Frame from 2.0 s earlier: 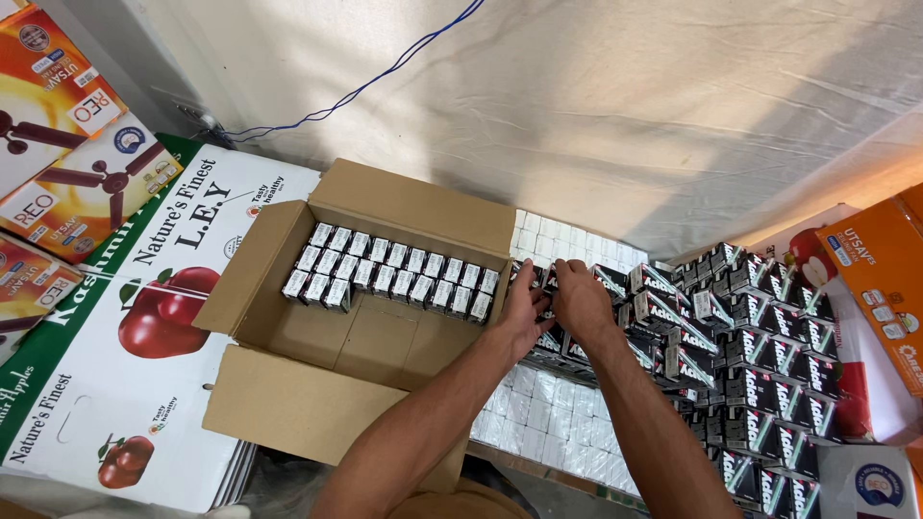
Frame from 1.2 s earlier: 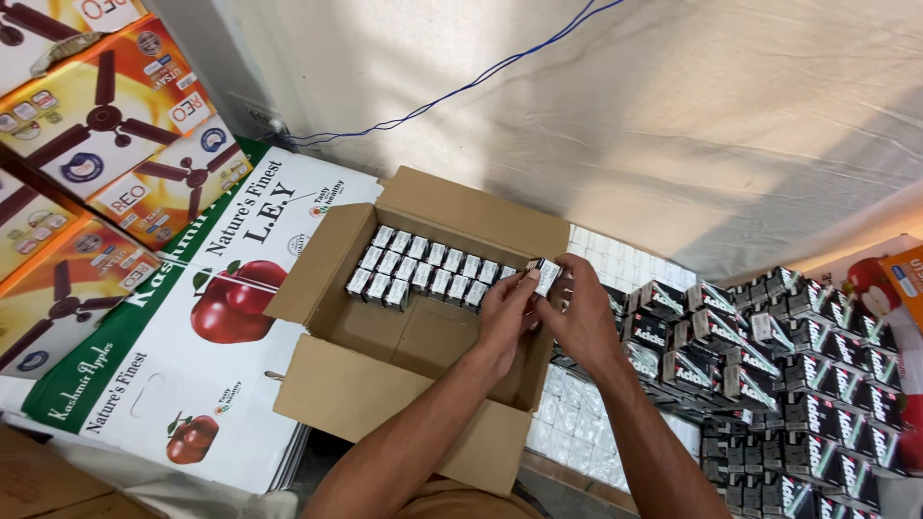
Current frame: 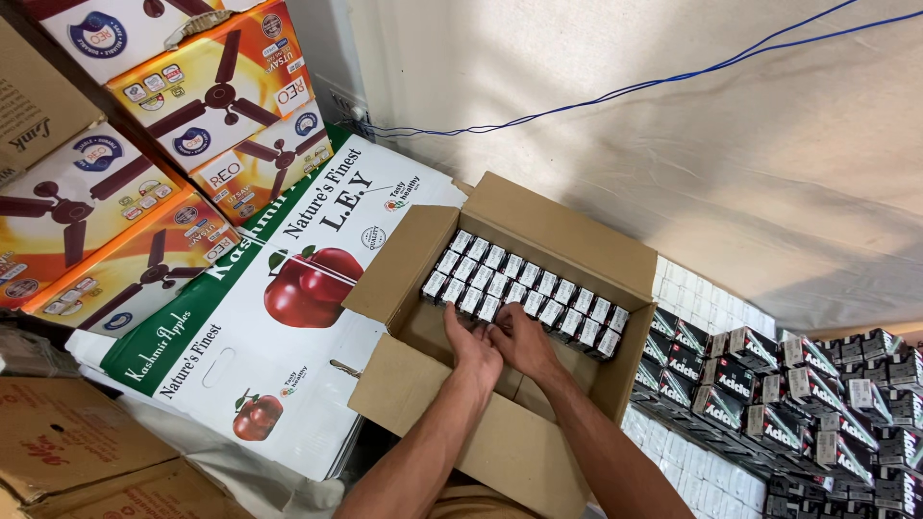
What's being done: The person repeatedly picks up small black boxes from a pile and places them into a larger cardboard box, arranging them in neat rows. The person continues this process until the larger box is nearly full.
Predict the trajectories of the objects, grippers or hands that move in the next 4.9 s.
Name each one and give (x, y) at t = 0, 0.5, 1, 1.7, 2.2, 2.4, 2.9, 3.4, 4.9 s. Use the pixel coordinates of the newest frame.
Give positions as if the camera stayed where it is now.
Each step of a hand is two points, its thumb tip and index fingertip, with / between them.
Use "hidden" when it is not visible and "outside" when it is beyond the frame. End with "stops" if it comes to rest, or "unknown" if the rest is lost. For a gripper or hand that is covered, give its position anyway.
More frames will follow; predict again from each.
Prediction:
small black Acide box: hidden hidden hidden (720, 407) (720, 406) (715, 404) (706, 412) (670, 376) (504, 318)
left hand: (446, 301)/(467, 321) (460, 296)/(466, 317) (522, 321)/(525, 316) (674, 386)/(678, 375) (712, 389)/(688, 383) (704, 384)/(679, 381) (692, 383)/(680, 382) (675, 380)/(652, 351) (473, 296)/(467, 314)
right hand: (490, 328)/(498, 319) (488, 335)/(491, 338) (536, 351)/(538, 345) (704, 423)/(713, 405) (697, 429)/(714, 385) (703, 427)/(713, 387) (693, 432)/(713, 402) (655, 398)/(690, 373) (504, 332)/(514, 308)

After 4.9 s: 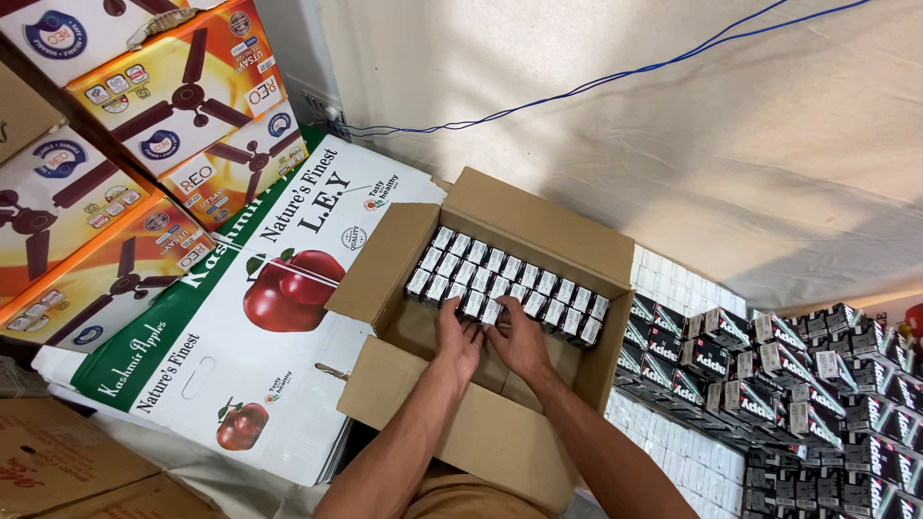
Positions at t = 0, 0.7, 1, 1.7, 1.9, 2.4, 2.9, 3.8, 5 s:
small black Acide box: hidden hidden hidden (755, 402) (755, 402) (753, 399) (742, 409) (529, 323) (510, 319)
left hand: (459, 290)/(453, 309) (449, 300)/(457, 305) (480, 293)/(487, 297) (636, 353)/(642, 356) (676, 380)/(680, 378) (737, 418)/(734, 371) (731, 423)/(736, 384) (522, 340)/(541, 279) (502, 336)/(526, 277)
right hand: (491, 325)/(499, 301) (490, 335)/(503, 300) (529, 348)/(532, 320) (681, 402)/(681, 397) (729, 419)/(740, 409) (736, 441)/(754, 414) (736, 441)/(748, 414) (529, 364)/(535, 333) (508, 366)/(514, 322)

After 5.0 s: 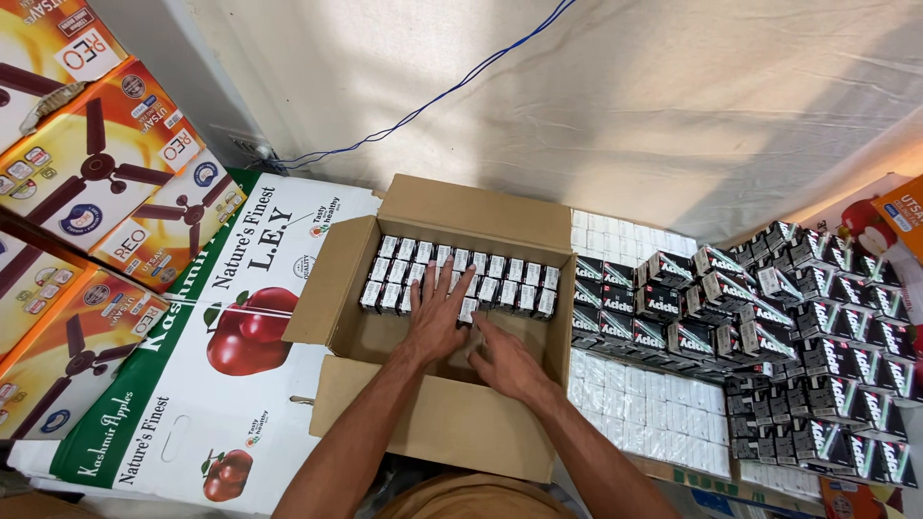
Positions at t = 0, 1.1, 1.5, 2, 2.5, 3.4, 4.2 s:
small black Acide box: (724, 290) (725, 290) (724, 287) (680, 290) (555, 309) (485, 313) (485, 312)
left hand: (464, 328)/(473, 266) (712, 309)/(690, 272) (724, 313)/(699, 277) (691, 305)/(679, 271) (559, 324)/(558, 294) (477, 325)/(482, 303) (479, 327)/(483, 301)
right hand: (472, 355)/(471, 312) (728, 320)/(770, 292) (736, 311)/(773, 283) (692, 323)/(712, 290) (568, 352)/(570, 318) (478, 363)/(484, 321) (481, 357)/(483, 322)

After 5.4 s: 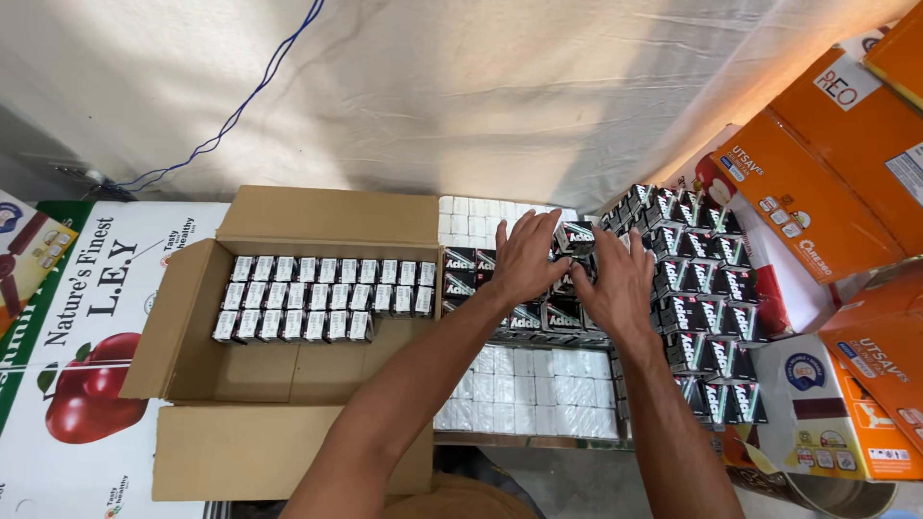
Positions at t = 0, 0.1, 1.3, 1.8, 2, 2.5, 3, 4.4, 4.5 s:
small black Acide box: (575, 238) (580, 235) (406, 310) (377, 323) stops
left hand: (565, 257)/(560, 209) (575, 252)/(568, 202) (412, 332)/(405, 266) (379, 342)/(388, 293) (378, 342)/(392, 293) (377, 338)/(388, 291) (376, 348)/(377, 290) (523, 261)/(523, 216) (523, 265)/(521, 219)
right hand: (575, 266)/(593, 231) (579, 266)/(597, 225) (425, 351)/(422, 318) (375, 369)/(377, 337) (374, 368)/(376, 340) (367, 376)/(374, 337) (373, 359)/(373, 353) (521, 296)/(540, 257) (515, 300)/(534, 259)

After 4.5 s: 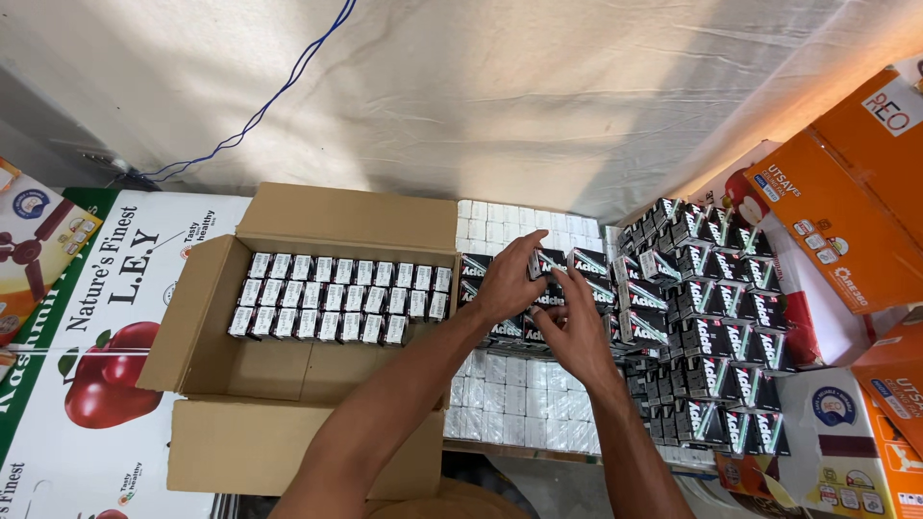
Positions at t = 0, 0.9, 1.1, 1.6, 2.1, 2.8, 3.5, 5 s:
small black Acide box: (548, 265) (421, 321) (419, 326) (426, 325) (422, 327) stops
left hand: (544, 274)/(545, 227) (420, 340)/(423, 282) (414, 344)/(423, 286) (418, 343)/(432, 296) (416, 342)/(427, 296) (418, 329)/(425, 294) (532, 307)/(529, 280) (529, 327)/(531, 298)
right hand: (536, 311)/(557, 270) (421, 361)/(427, 325) (399, 358)/(424, 316) (384, 359)/(400, 333) (377, 355)/(404, 334) (376, 367)/(406, 327) (537, 334)/(559, 302) (536, 347)/(553, 320)

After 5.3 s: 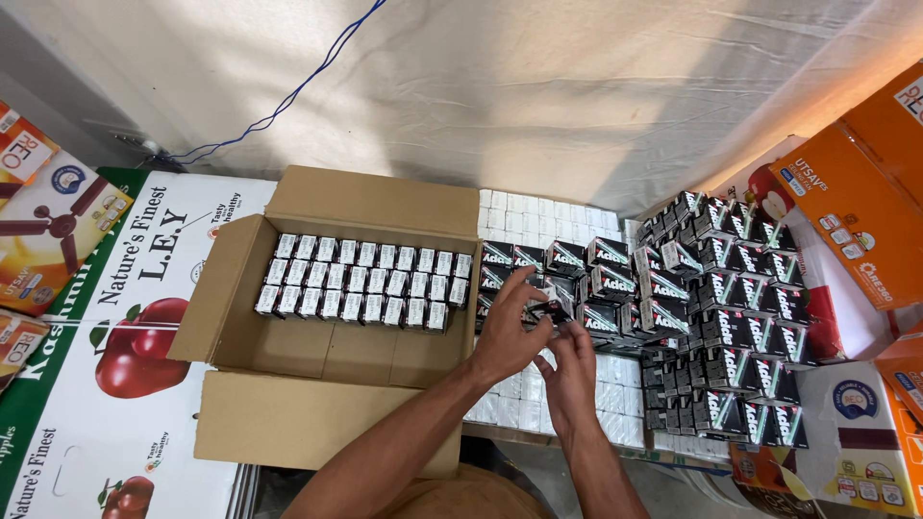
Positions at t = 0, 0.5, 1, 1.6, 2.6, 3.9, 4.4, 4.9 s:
small black Acide box: (548, 306) (480, 316) (449, 311) (457, 317) (460, 319) hidden hidden (445, 319)
small black Acide box: hidden hidden hidden hidden hidden (502, 314) (438, 318) (283, 312)
left hand: (544, 318)/(546, 300) (470, 336)/(485, 296) (449, 327)/(454, 289) (457, 330)/(469, 296) (453, 329)/(461, 301) (488, 333)/(497, 289) (427, 338)/(434, 295) (272, 328)/(281, 296)
right hand: (549, 342)/(560, 317) (490, 321)/(495, 306) (463, 337)/(463, 315) (460, 345)/(468, 311) (459, 349)/(468, 314) (500, 336)/(515, 308) (437, 343)/(456, 306) (297, 344)/(296, 319)

